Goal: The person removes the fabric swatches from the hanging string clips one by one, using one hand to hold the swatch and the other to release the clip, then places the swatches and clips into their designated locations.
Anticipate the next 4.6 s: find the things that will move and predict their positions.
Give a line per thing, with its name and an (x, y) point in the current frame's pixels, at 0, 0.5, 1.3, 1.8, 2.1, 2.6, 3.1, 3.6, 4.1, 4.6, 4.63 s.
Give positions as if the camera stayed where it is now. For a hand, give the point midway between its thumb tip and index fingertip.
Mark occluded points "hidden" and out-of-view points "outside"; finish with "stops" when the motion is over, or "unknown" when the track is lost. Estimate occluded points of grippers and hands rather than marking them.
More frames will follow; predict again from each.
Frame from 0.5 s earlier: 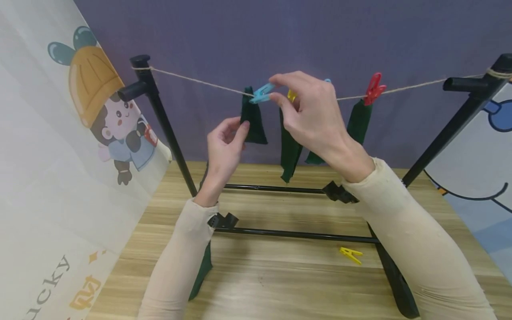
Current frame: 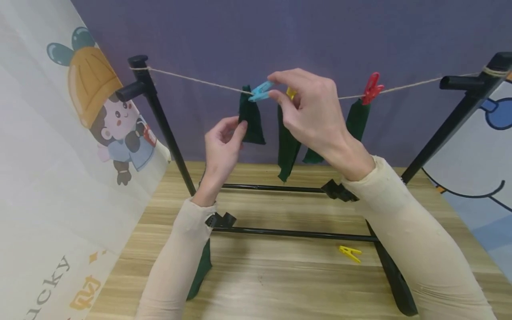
light blue clothespin: (261, 92) (268, 86) (275, 90) (280, 94) (282, 98) (283, 111) (285, 120) (287, 129) (287, 143) (294, 155) (294, 156)
short dark green fabric swatch: (252, 122) (249, 132) (245, 139) (244, 144) (246, 148) (245, 153) (243, 158) (241, 167) (241, 172) (242, 178) (243, 179)
left hand: (248, 122) (245, 125) (241, 131) (240, 137) (242, 141) (240, 147) (239, 151) (236, 160) (237, 165) (239, 174) (239, 175)
right hand: (271, 84) (279, 78) (290, 84) (296, 88) (298, 92) (300, 105) (300, 117) (299, 131) (297, 146) (303, 158) (303, 159)

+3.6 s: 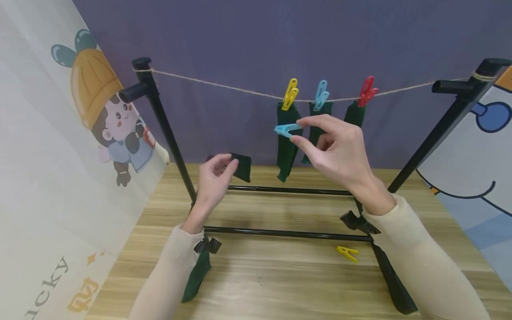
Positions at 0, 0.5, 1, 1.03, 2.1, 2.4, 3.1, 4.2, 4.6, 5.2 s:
light blue clothespin: (286, 130) (287, 144) (294, 156) (294, 157) (300, 176) (303, 180) (312, 195) (319, 217) (323, 224) (326, 235)
short dark green fabric swatch: (242, 167) (241, 172) (242, 178) (243, 179) (246, 198) (244, 206) (244, 219) (237, 239) (236, 247) (233, 252)
left hand: (237, 160) (237, 166) (239, 174) (239, 175) (242, 197) (240, 204) (238, 218) (230, 240) (231, 245) (229, 251)
right hand: (298, 132) (296, 147) (302, 158) (302, 159) (308, 179) (312, 184) (322, 197) (330, 219) (333, 226) (335, 237)

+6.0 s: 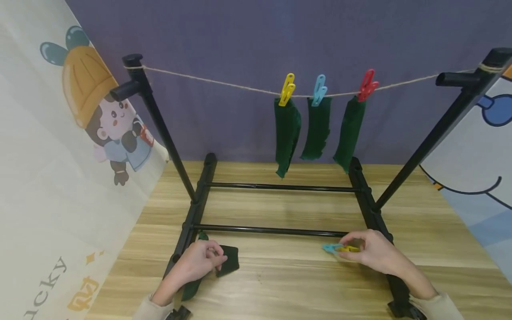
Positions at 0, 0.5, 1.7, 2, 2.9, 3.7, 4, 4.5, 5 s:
left hand: (226, 261) (220, 261) (232, 227) (234, 222) (249, 211) (257, 205) (260, 200) (265, 190) (269, 181)
right hand: (344, 254) (347, 257) (341, 228) (339, 224) (338, 209) (331, 196) (329, 188) (328, 171) (328, 153)

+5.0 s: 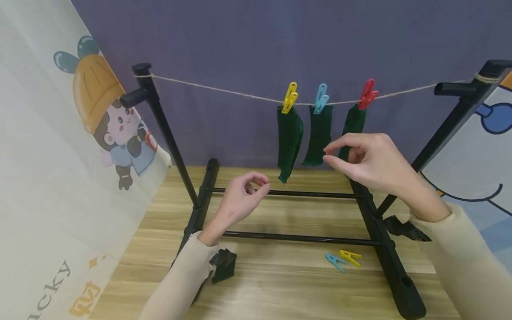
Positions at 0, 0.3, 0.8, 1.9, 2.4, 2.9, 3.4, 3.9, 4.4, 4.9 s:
yellow clothespin: (290, 98) (290, 98) (290, 98) (290, 98) (290, 98) (291, 99) (291, 100) (293, 96) (294, 91) (299, 90)
left hand: (272, 186) (274, 179) (278, 169) (283, 148) (283, 138) (283, 140) (284, 139) (283, 136) (280, 136) (278, 140)
right hand: (330, 159) (329, 144) (324, 122) (307, 94) (299, 90) (293, 91) (293, 97) (299, 92) (302, 85) (309, 84)

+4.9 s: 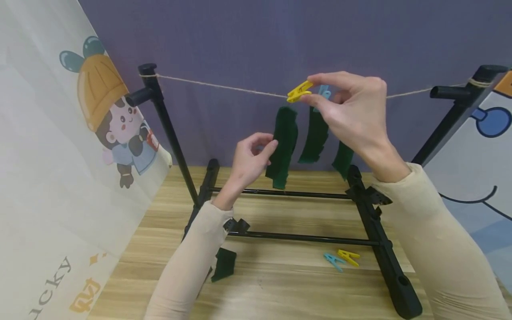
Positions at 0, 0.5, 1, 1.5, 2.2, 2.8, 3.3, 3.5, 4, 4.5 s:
yellow clothespin: (300, 92) (304, 101) (308, 114) (311, 123) (314, 136) (316, 146) (316, 157) (319, 160) (324, 171) (327, 185)
long dark green fabric swatch: (282, 148) (277, 153) (273, 160) (269, 168) (266, 179) (264, 186) (264, 198) (264, 204) (257, 223) (256, 240)
left hand: (279, 140) (274, 146) (269, 153) (265, 162) (262, 172) (261, 180) (260, 191) (260, 197) (255, 211) (253, 226)
right hand: (309, 85) (314, 97) (318, 111) (323, 121) (325, 136) (327, 146) (327, 157) (328, 161) (335, 173) (336, 186)

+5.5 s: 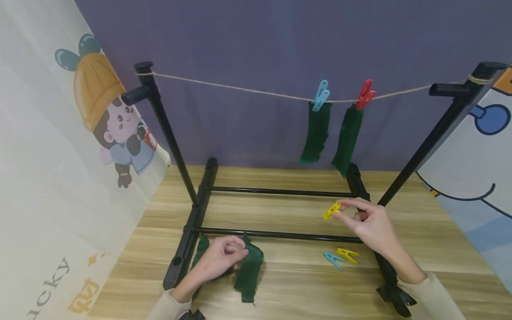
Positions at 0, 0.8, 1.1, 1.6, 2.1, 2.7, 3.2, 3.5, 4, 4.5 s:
yellow clothespin: (332, 211) (328, 236) (325, 243) (320, 256) stops
left hand: (248, 253) (243, 264) (241, 264) (240, 263) (237, 252) (243, 239) (250, 230) (254, 225) (263, 217) (269, 205)
right hand: (339, 211) (337, 237) (334, 246) (330, 261) (331, 257) (338, 232) (344, 219) (347, 212) (350, 197) (355, 180)

